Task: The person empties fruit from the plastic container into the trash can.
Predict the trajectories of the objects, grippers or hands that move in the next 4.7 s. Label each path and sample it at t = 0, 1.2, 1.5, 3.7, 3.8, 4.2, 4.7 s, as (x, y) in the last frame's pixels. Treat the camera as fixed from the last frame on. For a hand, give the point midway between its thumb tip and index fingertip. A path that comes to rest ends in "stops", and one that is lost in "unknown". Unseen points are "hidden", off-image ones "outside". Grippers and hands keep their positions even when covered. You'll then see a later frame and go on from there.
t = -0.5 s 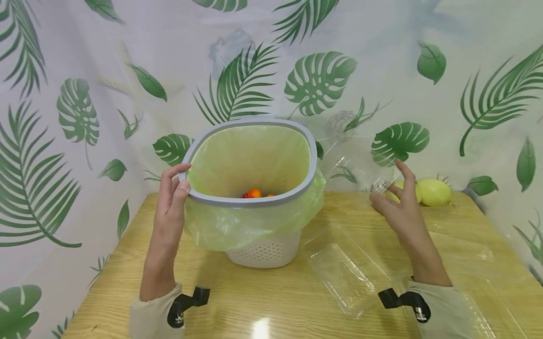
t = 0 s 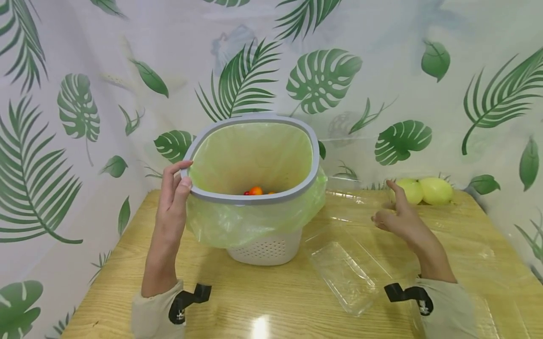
clear plastic container: (356, 202) (344, 208) stops
clear plastic container: (424, 199) (424, 199) (424, 199) hidden hidden (428, 197) (434, 186)
yellow pear: (409, 191) (409, 191) (409, 191) hidden hidden (407, 194) (410, 176)
yellow pear: (436, 191) (436, 191) (436, 191) hidden hidden (443, 191) (450, 179)
right hand: (382, 194) (398, 181) (423, 169) unknown

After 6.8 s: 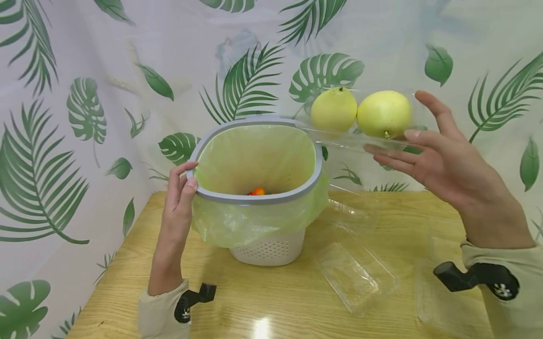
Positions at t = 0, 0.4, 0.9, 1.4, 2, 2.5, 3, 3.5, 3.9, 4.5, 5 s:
clear plastic container: (360, 121) (335, 114) (310, 115) (305, 119) (300, 125) (299, 127) (304, 124) (304, 121) (306, 120) (307, 118) (307, 115)
yellow pear: (333, 111) (307, 113) (281, 122) (278, 129) (275, 133) (274, 133) (275, 129) (277, 125) (278, 124) (280, 120) (250, 186)
yellow pear: (384, 115) (357, 113) (325, 118) (320, 126) (313, 137) (307, 141) (304, 141) (305, 140) (305, 140) (305, 140) (278, 191)
right hand: (410, 119) (381, 116) (345, 122) (338, 132) (329, 140) (319, 151) (314, 153) stops

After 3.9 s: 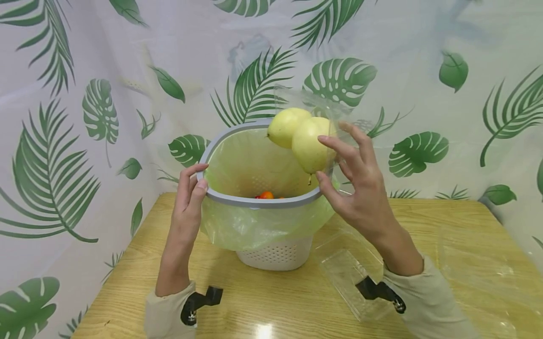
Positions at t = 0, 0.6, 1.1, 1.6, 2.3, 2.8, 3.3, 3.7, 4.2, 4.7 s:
clear plastic container: (317, 124) (319, 122) (320, 119) (341, 123) (420, 145) (434, 169) (439, 186) (434, 201) (429, 207) (424, 210)
yellow pear: (288, 127) (290, 124) (258, 188) stops
yellow pear: (315, 144) (315, 144) (286, 194) stops
right hand: (325, 159) (324, 161) (324, 161) (344, 163) (429, 165) (451, 171) (462, 183) (462, 191) (463, 198) (455, 201)

